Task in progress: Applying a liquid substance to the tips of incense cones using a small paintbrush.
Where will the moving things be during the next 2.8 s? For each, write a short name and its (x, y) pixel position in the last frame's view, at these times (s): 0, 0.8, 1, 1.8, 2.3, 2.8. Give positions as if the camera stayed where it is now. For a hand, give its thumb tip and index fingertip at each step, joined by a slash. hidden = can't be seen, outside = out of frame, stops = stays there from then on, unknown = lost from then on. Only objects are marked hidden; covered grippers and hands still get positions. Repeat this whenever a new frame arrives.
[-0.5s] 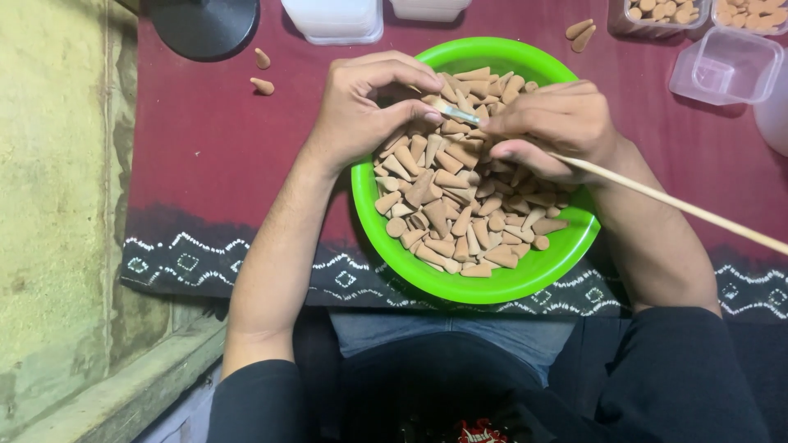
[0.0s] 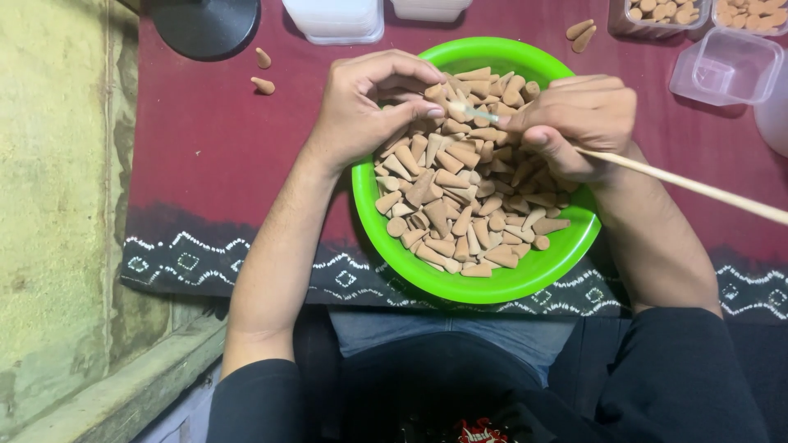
tan incense cone: (437, 97) (441, 103) (439, 103) (432, 96) (440, 108) (445, 111)
left hand: (444, 112)/(440, 79) (436, 104)/(449, 84) (436, 106)/(449, 66) (435, 102)/(448, 76) (433, 105)/(441, 99) (427, 105)/(442, 103)
right hand: (526, 132)/(508, 131) (527, 135)/(517, 137) (523, 139)/(508, 135) (493, 153)/(489, 131) (508, 144)/(505, 130) (496, 144)/(502, 141)

